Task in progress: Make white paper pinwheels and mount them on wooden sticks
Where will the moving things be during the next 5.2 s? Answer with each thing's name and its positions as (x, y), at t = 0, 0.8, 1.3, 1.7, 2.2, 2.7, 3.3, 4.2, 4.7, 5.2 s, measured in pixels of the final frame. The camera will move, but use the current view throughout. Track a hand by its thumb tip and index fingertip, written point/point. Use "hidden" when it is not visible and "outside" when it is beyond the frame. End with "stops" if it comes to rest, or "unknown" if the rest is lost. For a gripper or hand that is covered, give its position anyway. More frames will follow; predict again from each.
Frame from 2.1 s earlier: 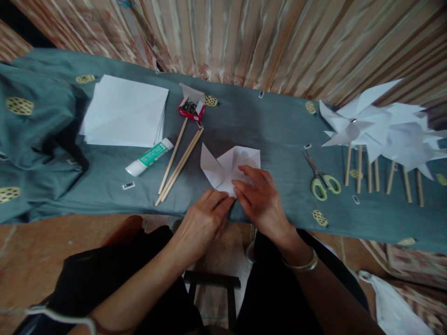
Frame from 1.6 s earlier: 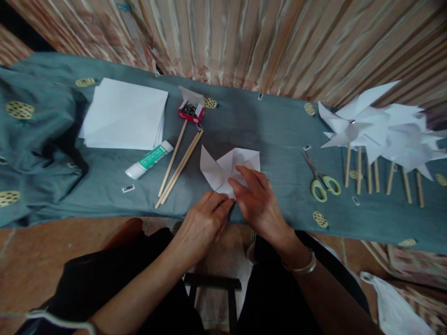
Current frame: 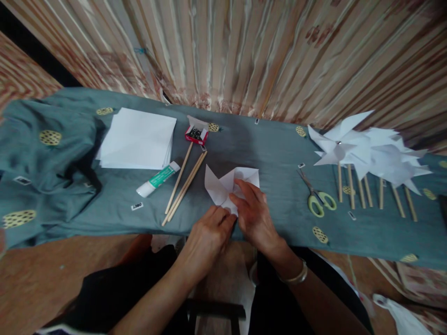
white paper pinwheel: (231, 192) (236, 191) (236, 193) (241, 205) (240, 203) (239, 205) (238, 205) (236, 203) stops
left hand: (231, 224)/(237, 223) (229, 223)/(236, 220) (220, 212)/(227, 208) (228, 215)/(233, 205) (242, 235)/(246, 230) (242, 237)/(246, 235) (243, 238)/(248, 235) (246, 243)/(248, 240) (244, 240)/(250, 235) (244, 238)/(250, 232)
right hand: (237, 204)/(225, 197) (260, 181)/(254, 162) (264, 182)/(262, 170) (269, 207)/(266, 192) (281, 214)/(274, 205) (273, 223)/(262, 220) (261, 222)/(255, 216) (250, 215)/(244, 210) (255, 225)/(244, 216) (256, 228)/(247, 219)

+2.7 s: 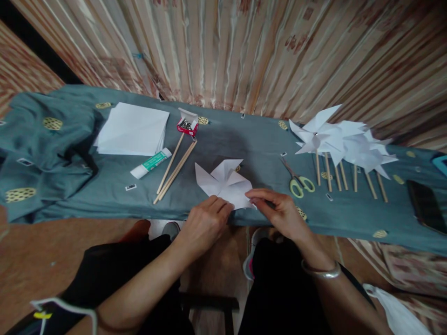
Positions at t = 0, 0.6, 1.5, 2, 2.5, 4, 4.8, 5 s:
right hand: (254, 201)/(245, 198) (243, 199)/(238, 195) (234, 193)/(229, 191) (238, 202)/(229, 194) (239, 204)/(232, 198) (238, 199)/(222, 185) (237, 199)/(224, 187) (239, 198)/(226, 187)

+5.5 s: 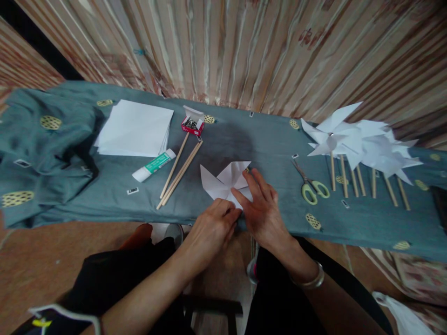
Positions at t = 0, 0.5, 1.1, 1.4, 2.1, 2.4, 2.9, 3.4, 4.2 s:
left hand: (234, 221)/(242, 220) (235, 220)/(242, 220) (205, 192)/(214, 185) (198, 179)/(204, 171) (198, 158)/(202, 147) (214, 186)/(219, 170) (220, 181)/(220, 166) (221, 181)/(221, 167) (196, 175)/(199, 158)
right hand: (243, 205)/(231, 192) (243, 203)/(228, 191) (240, 200)/(226, 193) (241, 199)/(227, 192) (239, 199)/(226, 193) stops

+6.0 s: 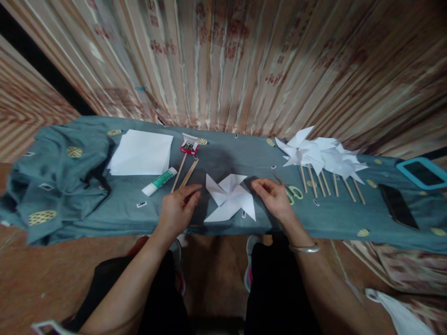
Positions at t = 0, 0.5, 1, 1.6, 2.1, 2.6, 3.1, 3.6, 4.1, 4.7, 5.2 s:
small metal thumbtack: hidden hidden hidden hidden hidden hidden hidden hidden hidden (218, 203) (240, 213)
left hand: (200, 193)/(203, 187) (184, 191)/(189, 190) (197, 193)/(202, 196) (203, 199)/(208, 202) (203, 200)/(209, 204) (205, 201)/(210, 205) (205, 201)/(211, 205) (205, 201)/(210, 204) (203, 200)/(209, 203) (218, 203)/(217, 201) (244, 217)/(239, 217)
right hand: (253, 185)/(251, 186) (247, 186)/(249, 176) (233, 179)/(235, 186) (189, 145)/(191, 148) (190, 145)/(193, 149) (192, 148)/(191, 148) (189, 148)/(191, 148) (190, 147)/(190, 147) (189, 144)/(190, 148) (222, 203)/(218, 205) (244, 222)/(236, 222)

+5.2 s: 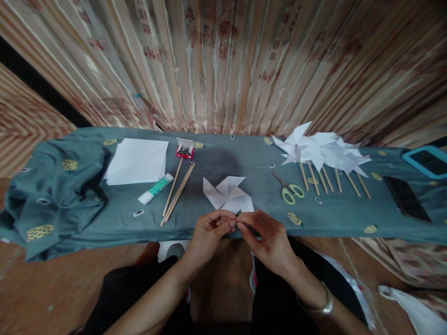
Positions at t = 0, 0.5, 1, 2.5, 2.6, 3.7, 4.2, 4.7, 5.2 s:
white paper pinwheel: (226, 197) (226, 197) (226, 197) (225, 202) (224, 201) (231, 206) stops
small metal thumbtack: (237, 217) (238, 221) (237, 226) hidden hidden (238, 214) stops
left hand: (240, 222)/(237, 222) (244, 229)/(239, 214) (242, 229)/(236, 212) (232, 214)/(230, 204) (230, 211)/(228, 201) (237, 219)/(235, 206) stops
right hand: (241, 226)/(234, 227) (242, 229)/(239, 227) (237, 233)/(237, 231) (243, 204)/(243, 206) (244, 207)/(244, 207) (240, 213)/(238, 215) (239, 214)/(237, 218) (237, 213)/(238, 214) (237, 212)/(250, 179)

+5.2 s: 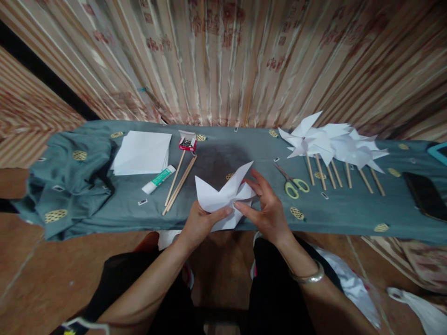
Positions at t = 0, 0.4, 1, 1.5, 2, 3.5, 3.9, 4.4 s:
white paper pinwheel: (228, 199) (228, 203) (229, 204) (229, 204) (229, 203) (230, 205) (239, 202) (240, 208)
left hand: (235, 209)/(231, 197) (234, 212)/(231, 201) (232, 208)/(232, 199) (235, 209)/(233, 200) (234, 206)/(231, 199) (236, 208)/(232, 202) (198, 181)/(200, 177) (178, 168)/(182, 163)
right hand: (235, 203)/(250, 170) (235, 206)/(249, 171) (234, 205)/(244, 175) (236, 205)/(243, 177) (234, 205)/(245, 176) (236, 205)/(241, 181) (245, 201)/(251, 181) (245, 206)/(243, 202)

